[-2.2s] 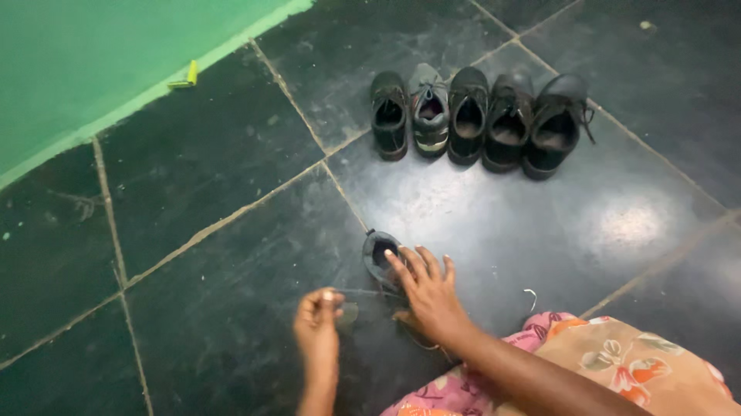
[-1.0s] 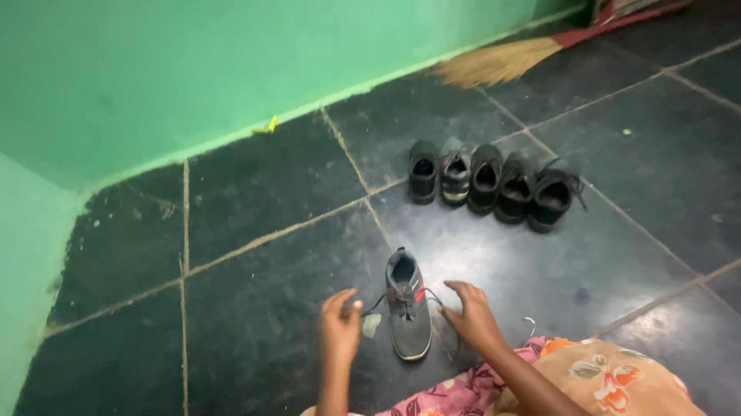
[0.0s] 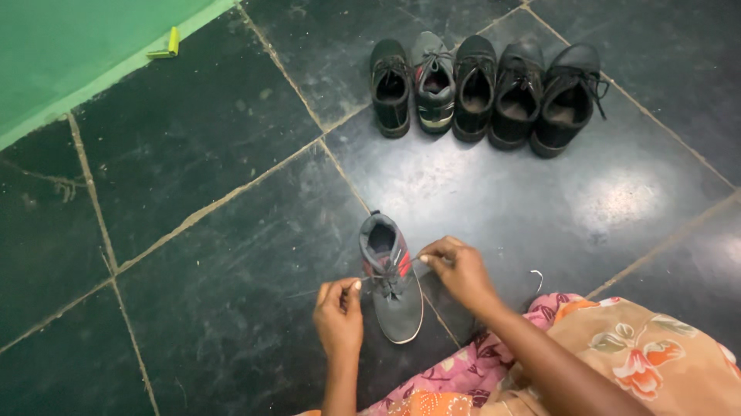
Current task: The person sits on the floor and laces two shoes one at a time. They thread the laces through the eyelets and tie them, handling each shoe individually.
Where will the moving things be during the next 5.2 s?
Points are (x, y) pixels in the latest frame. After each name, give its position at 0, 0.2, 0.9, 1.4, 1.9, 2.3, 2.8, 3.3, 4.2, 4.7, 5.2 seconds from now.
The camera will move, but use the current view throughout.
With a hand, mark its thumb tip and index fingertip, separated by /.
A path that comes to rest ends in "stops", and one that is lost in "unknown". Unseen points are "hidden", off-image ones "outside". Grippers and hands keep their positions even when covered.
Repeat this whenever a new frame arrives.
grey sneaker with red stripes and laces: (391, 277) (395, 274) (392, 280) (394, 281) (396, 280) (373, 286) (363, 267) (379, 270) (389, 291) (396, 290) (377, 279)
left hand: (357, 283)/(354, 281) (356, 284)/(354, 279) (373, 287)/(369, 281) (383, 285)/(377, 284) (387, 284)/(382, 284) (366, 281)/(363, 279) (358, 274)/(354, 272) (382, 286)/(369, 271) (385, 292)/(382, 275) (384, 293)/(380, 286) (369, 288)/(370, 286)
right hand: (424, 258)/(423, 254) (436, 245)/(436, 242) (406, 280)/(401, 270) (402, 279)/(403, 272) (399, 279)/(400, 274) (391, 290)/(381, 282) (383, 311)/(369, 286) (391, 329)/(366, 314) (435, 239)/(427, 227) (429, 241)/(424, 232) (394, 293)/(393, 277)

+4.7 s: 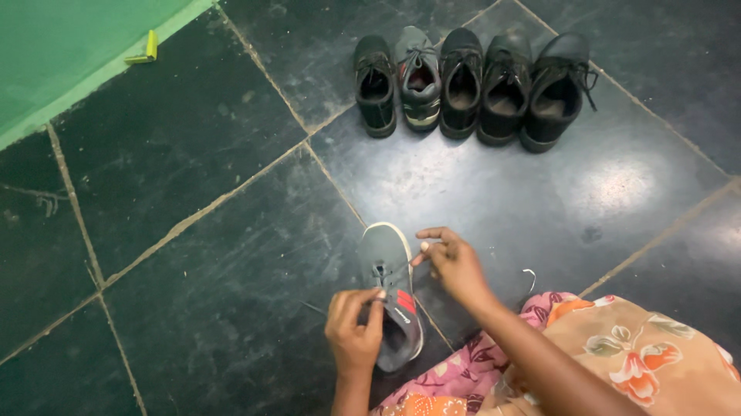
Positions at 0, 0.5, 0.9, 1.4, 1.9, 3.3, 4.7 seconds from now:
grey sneaker with red stripes and laces: (390, 296) (371, 285) (383, 291) (389, 291) (387, 291) (388, 285) (382, 287)
left hand: (377, 300)/(373, 294) (363, 294)/(365, 291) (376, 295)/(380, 299) (372, 293)/(379, 294) (379, 292)/(383, 291) (357, 294)/(355, 288) (378, 291)/(375, 284)
right hand: (423, 244)/(417, 235) (388, 300)/(386, 284) (389, 307)/(393, 296) (455, 227)/(465, 238) (397, 290)/(396, 282) (429, 258)/(427, 250) (401, 288)/(404, 283)

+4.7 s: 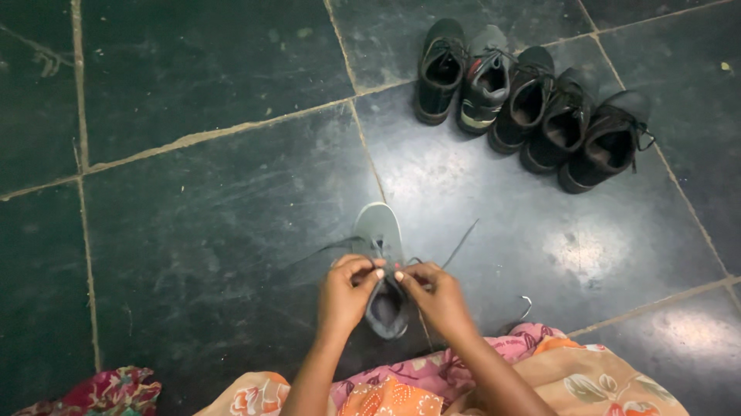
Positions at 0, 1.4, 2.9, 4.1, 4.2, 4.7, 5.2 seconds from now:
grey sneaker with red stripes and laces: (382, 270) (400, 361) (412, 382) (397, 286) (398, 286) (397, 289) (387, 271)
left hand: (378, 274)/(376, 265) (432, 365)/(437, 338) (402, 370)/(396, 344) (387, 295)/(395, 272) (392, 293)/(397, 275) (404, 286)/(405, 271) (382, 272)/(381, 272)
right hand: (401, 278)/(402, 274) (449, 350)/(440, 335) (464, 336)/(473, 312) (414, 302)/(414, 293) (410, 300)/(413, 292) (423, 265)/(424, 263) (408, 279)/(409, 266)

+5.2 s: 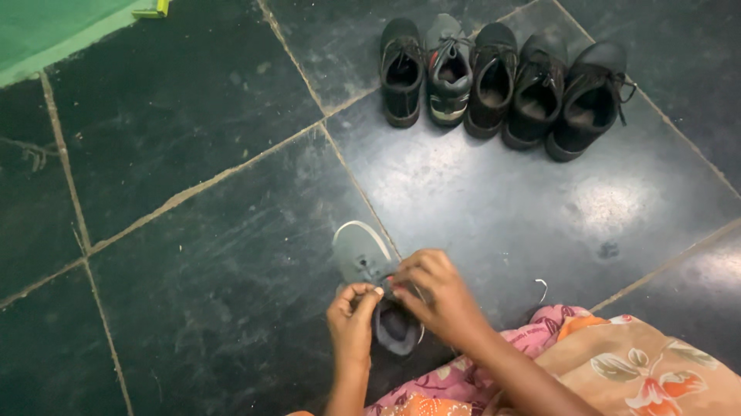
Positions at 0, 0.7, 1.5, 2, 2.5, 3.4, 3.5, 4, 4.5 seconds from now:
grey sneaker with red stripes and laces: (379, 288) (388, 287) (384, 288) (388, 288) (385, 290) (398, 291) (398, 291) (397, 292) (388, 292)
left hand: (377, 289)/(376, 289) (377, 285)/(378, 287) (386, 286)/(386, 292) (391, 294)/(382, 288) (386, 293)/(378, 289) (390, 293)/(390, 284) (389, 292)/(388, 284) stops
right hand: (397, 293)/(395, 281) (426, 267)/(427, 282) (403, 286)/(402, 277) (411, 275)/(412, 273) (480, 225)/(461, 236) (405, 283)/(399, 276) (403, 287)/(395, 266) (405, 288)/(410, 281) (395, 300)/(400, 290)

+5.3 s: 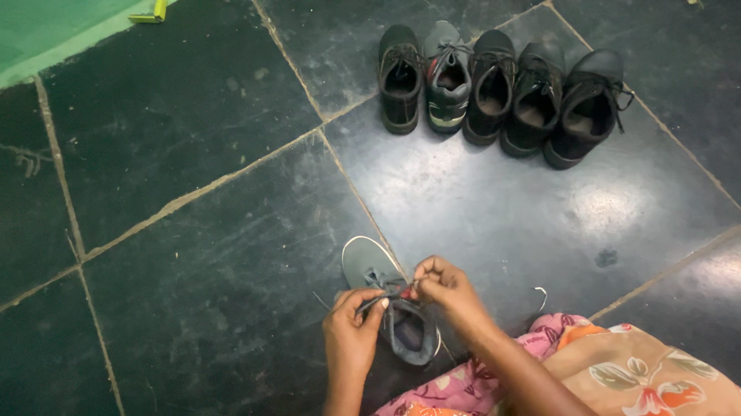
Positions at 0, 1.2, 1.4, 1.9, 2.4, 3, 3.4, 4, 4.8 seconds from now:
left hand: (383, 301)/(378, 294) (389, 305)/(386, 292) (389, 307)/(386, 294) (385, 300)/(380, 294) (392, 305)/(387, 292) (391, 304)/(386, 292) (387, 297)/(385, 287) (333, 322)/(332, 316) (352, 314)/(353, 309)
right hand: (422, 283)/(418, 278) (404, 302)/(399, 289) (413, 283)/(411, 272) (398, 306)/(403, 295) (432, 277)/(423, 263) (410, 287)/(403, 269) (395, 305)/(389, 282) (404, 296)/(398, 284) (401, 295)/(397, 286)

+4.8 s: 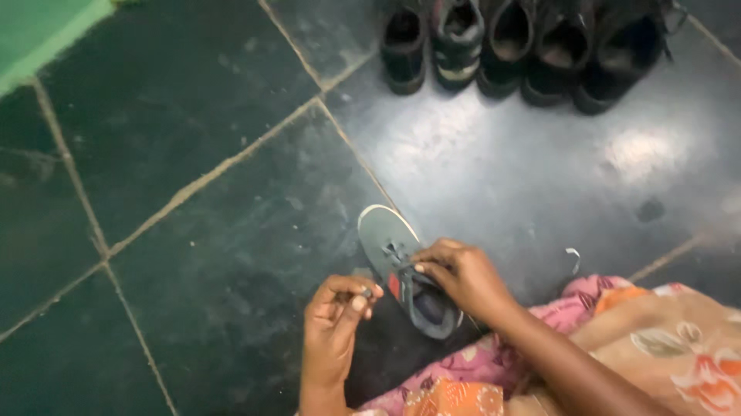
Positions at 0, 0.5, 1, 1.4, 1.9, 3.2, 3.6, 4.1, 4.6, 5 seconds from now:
left hand: (367, 295)/(368, 289) (412, 275)/(408, 270) (405, 273)/(394, 262) (401, 273)/(395, 254) (395, 278)/(393, 271) (399, 276)/(401, 263) (394, 281)/(390, 272) (369, 268)/(369, 266) (378, 269)/(376, 262) (397, 278)/(397, 267)

